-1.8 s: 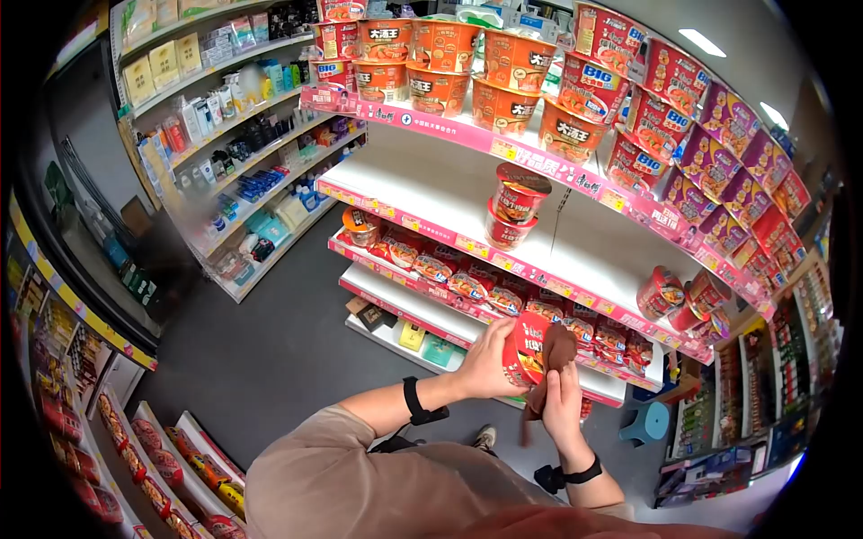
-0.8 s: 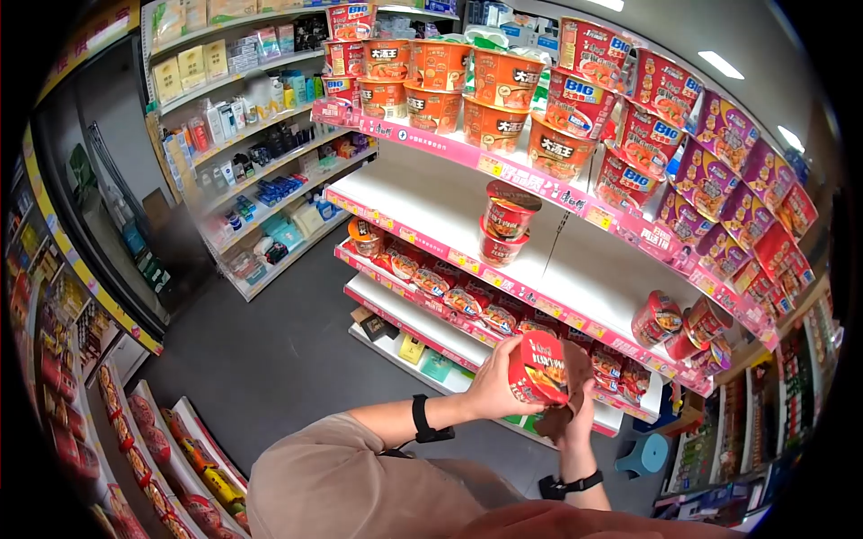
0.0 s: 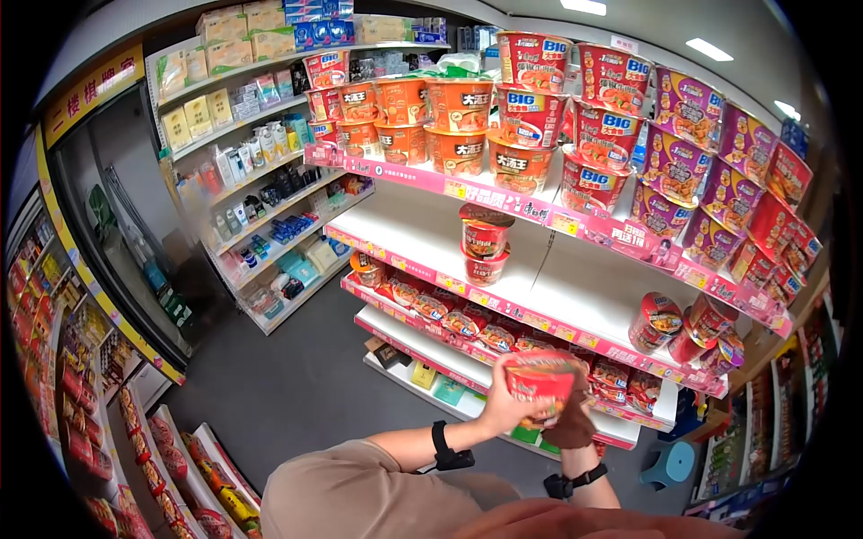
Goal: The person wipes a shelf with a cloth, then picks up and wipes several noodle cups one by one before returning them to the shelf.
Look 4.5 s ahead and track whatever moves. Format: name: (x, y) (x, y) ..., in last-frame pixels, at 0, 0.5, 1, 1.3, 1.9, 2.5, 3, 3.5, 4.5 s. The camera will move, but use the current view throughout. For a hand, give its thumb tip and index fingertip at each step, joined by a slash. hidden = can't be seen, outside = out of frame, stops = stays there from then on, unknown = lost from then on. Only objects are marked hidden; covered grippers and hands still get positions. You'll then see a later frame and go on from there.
brown cloth: (573, 418) (562, 423) (563, 429) (589, 429) (592, 379) (593, 418) (601, 411) (576, 413) (576, 437)
small red noodle cup: (539, 389) (554, 358) (556, 361) (562, 379) (553, 415) (572, 384) (569, 429) (563, 416) (582, 384)
left hand: (548, 398)/(516, 356) (565, 393)/(525, 350) (566, 403)/(539, 353) (560, 421)/(536, 358) (529, 450)/(542, 382) (563, 406)/(560, 370) (555, 455)/(577, 399) (551, 447)/(569, 393) (578, 415)/(555, 351)
right hand: (584, 373)/(556, 361) (570, 409)/(561, 384) (557, 405)/(554, 393) (602, 389)/(593, 374) (602, 386)/(579, 385) (594, 408)/(580, 398) (582, 421)/(580, 438) (563, 427)/(559, 433) (565, 413)/(583, 398)

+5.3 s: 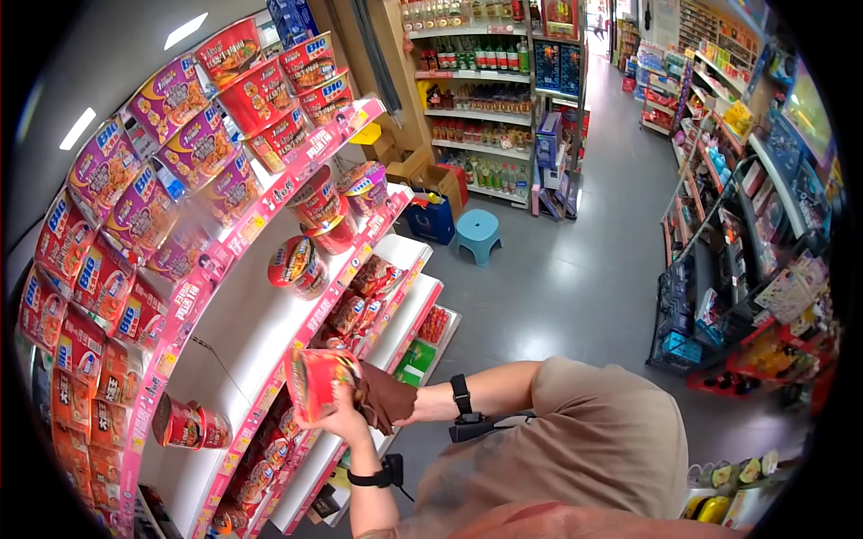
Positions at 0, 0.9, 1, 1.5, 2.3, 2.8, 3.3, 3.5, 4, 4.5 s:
brown cloth: (386, 398) (375, 381) (377, 383) (378, 379) (373, 368) (412, 351) (440, 298) (450, 299) (376, 352) (365, 370)
small red noodle cup: (324, 385) (336, 399) (331, 393) (321, 381) (342, 396) (362, 338) (237, 415) (194, 474) (181, 461) (191, 464)
left hand: (340, 385)/(300, 400) (343, 403)/(306, 404) (331, 400)/(304, 407) (344, 381)/(299, 397) (349, 403)/(311, 409) (397, 350)/(340, 364) (267, 413)/(229, 443) (213, 462)/(190, 492) (192, 459)/(173, 474) (196, 478)/(168, 468)
right hand: (352, 380)/(334, 382) (352, 363)/(334, 371) (349, 367)/(332, 370) (384, 392)/(364, 385) (343, 363)/(333, 373) (378, 330)/(363, 351) (427, 273)/(426, 287) (438, 276)/(436, 289) (364, 339)/(365, 337) (353, 340)/(345, 360)

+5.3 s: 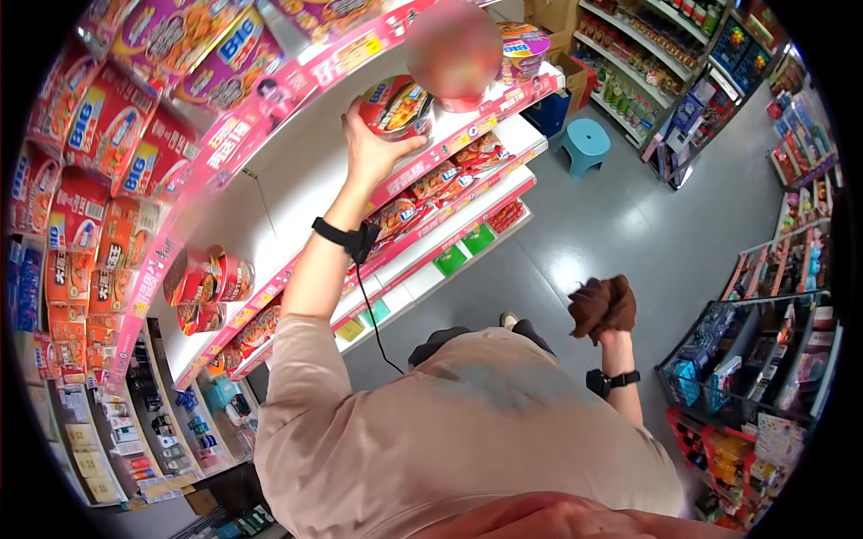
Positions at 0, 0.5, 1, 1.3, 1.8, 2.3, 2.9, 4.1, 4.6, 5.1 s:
brown cloth: (601, 307) (644, 289) (518, 233) (427, 315) (355, 428) (360, 448) (354, 444) (358, 431) (352, 425) (345, 388)
red BIG noodle cup with dark trim: (396, 110) (388, 115) (475, 279) (407, 349) (372, 434) (349, 461) (357, 452) (332, 417) (364, 417) (350, 398)
left hand: (419, 139)/(354, 99) (422, 123)/(370, 117) (518, 336)/(401, 290) (455, 395)/(358, 373) (401, 467)/(325, 456) (373, 496)/(308, 483) (384, 487)/(317, 472) (372, 434)/(313, 430) (390, 439)/(322, 428) (370, 440)/(310, 424)
right hand: (616, 275)/(608, 292) (653, 268)/(649, 281) (512, 223)/(481, 203) (411, 319)/(395, 301) (371, 431)/(336, 420) (364, 457)/(323, 441) (350, 454)/(323, 432) (335, 430)/(338, 414) (334, 425)/(328, 412) (324, 368)/(312, 384)

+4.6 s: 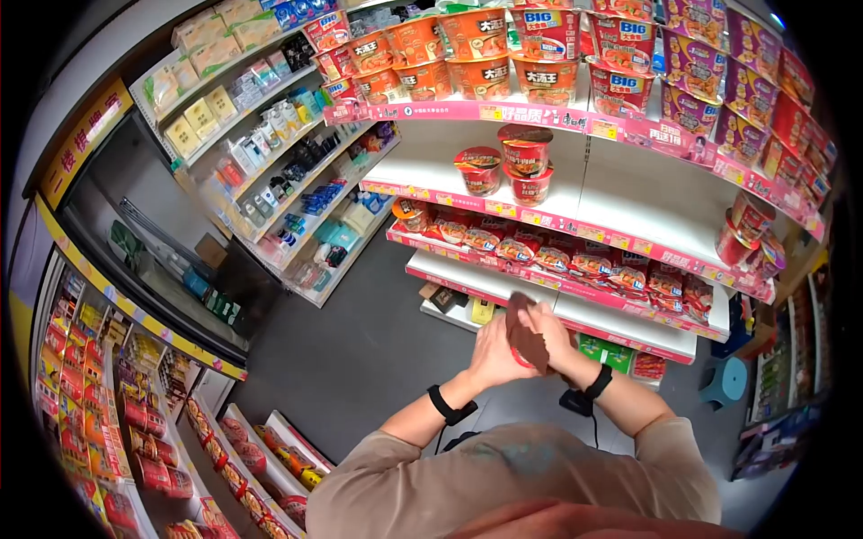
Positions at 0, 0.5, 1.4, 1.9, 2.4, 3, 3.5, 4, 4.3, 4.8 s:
brown cloth: (526, 334) (575, 305) (607, 310) (593, 336) (613, 325) (625, 324) (615, 336) (632, 329) (608, 348) (646, 320)
red BIG noodle cup with dark trim: (518, 345) (545, 320) (559, 308) (563, 294) (579, 289) (578, 309) (574, 357) (571, 348) (581, 316) (616, 304)
left hand: (535, 371)/(513, 311) (555, 346)/(523, 296) (563, 324)/(533, 290) (570, 322)/(532, 283) (578, 333)/(537, 274) (567, 333)/(565, 292) (557, 355)/(570, 332) (550, 337)/(564, 319) (578, 339)/(555, 301) (621, 336)/(586, 285)
right hand: (522, 319)/(519, 311) (587, 278)/(555, 280) (593, 275)/(577, 273) (591, 281)/(566, 274) (633, 277)/(595, 266) (590, 342)/(614, 287) (605, 308)/(573, 321) (618, 341)/(592, 301) (617, 302)/(589, 296) (652, 294)/(633, 286)

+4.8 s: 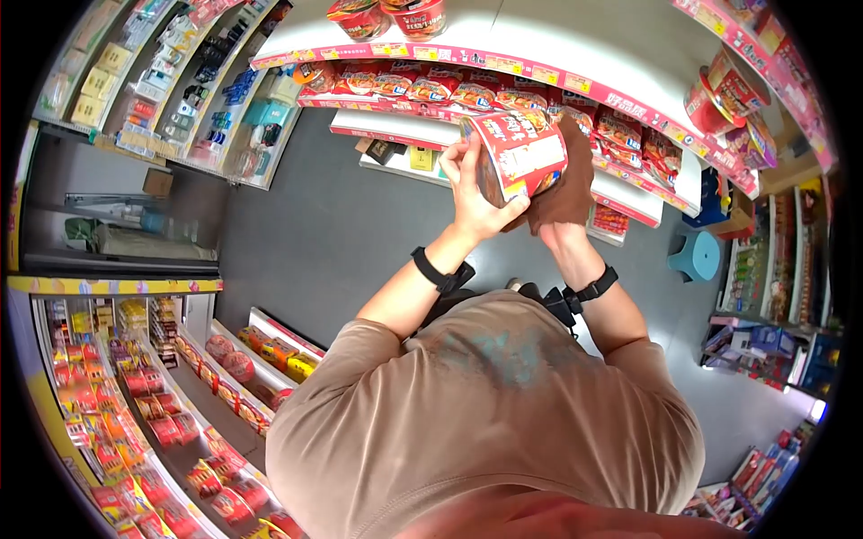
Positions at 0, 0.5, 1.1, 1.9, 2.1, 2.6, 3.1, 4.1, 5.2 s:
brown cloth: (568, 182) (539, 190) (538, 174) (517, 166) (532, 176) (626, 215) (689, 329) (713, 333) (558, 173)
red BIG noodle cup with dark trim: (519, 156) (497, 141) (280, 30) (321, 14) stops
large red BIG noodle cup: (738, 81) (738, 81) (738, 81) (738, 81) (738, 81) (738, 81) (742, 86) (689, 81) (562, 234)
left hand: (528, 200)/(468, 132) (497, 183)/(444, 120) (281, 39)/(266, 16) (320, 21)/outside (310, 2)/outside (560, 41)/(562, 22) (742, 110)/(738, 64) (691, 72)/(688, 67) (559, 271)/(540, 168)
right hand: (574, 148)/(549, 133) (542, 128)/(505, 135) (537, 143)/(524, 152) (524, 135)/(513, 149) (542, 146)/(532, 152) (643, 185)/(628, 192) (709, 310)/(697, 318) (732, 321)/(725, 332) (564, 189)/(562, 142)

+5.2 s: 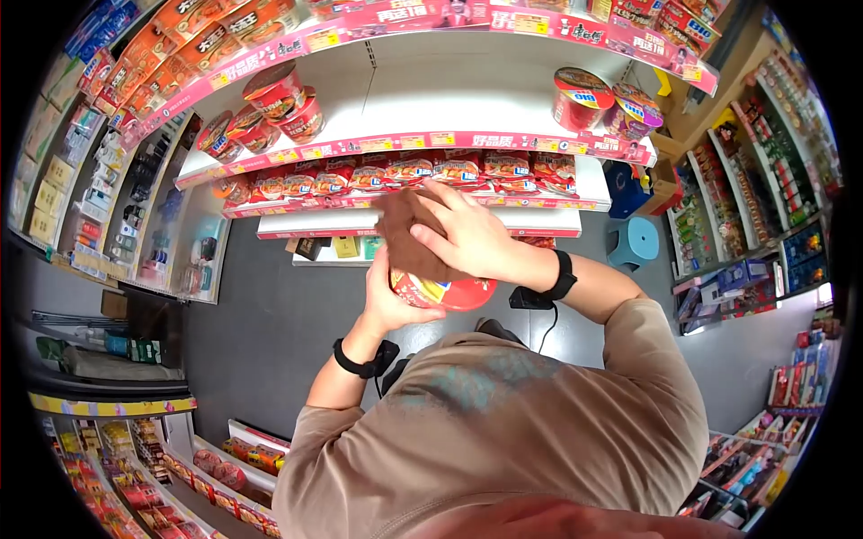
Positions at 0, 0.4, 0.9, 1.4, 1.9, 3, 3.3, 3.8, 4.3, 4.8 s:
brown cloth: (411, 232) (335, 308) (304, 331) (309, 306) (381, 234) (443, 233) (470, 253) (470, 221) (486, 234) (454, 234)
large red BIG noodle cup: (442, 280) (394, 315) (372, 337) (357, 325) (361, 281) (384, 249) (402, 262) (412, 253) (419, 250) (412, 231)
left hand: (445, 313)/(401, 231) (362, 337)/(333, 274) (330, 360)/(309, 297) (334, 350)/(304, 283) (331, 324)/(325, 257) (336, 252)/(368, 225) (389, 302)/(342, 212) (398, 287)/(348, 224) (399, 296)/(361, 214) (429, 273)/(364, 239)
right hand: (418, 243)/(410, 204) (324, 290)/(312, 258) (290, 323)/(276, 290) (296, 295)/(290, 259) (387, 206)/(350, 215) (411, 229)/(413, 210) (457, 210)/(428, 207) (439, 221)/(440, 193) (467, 200)/(450, 198) (416, 215)/(428, 180)

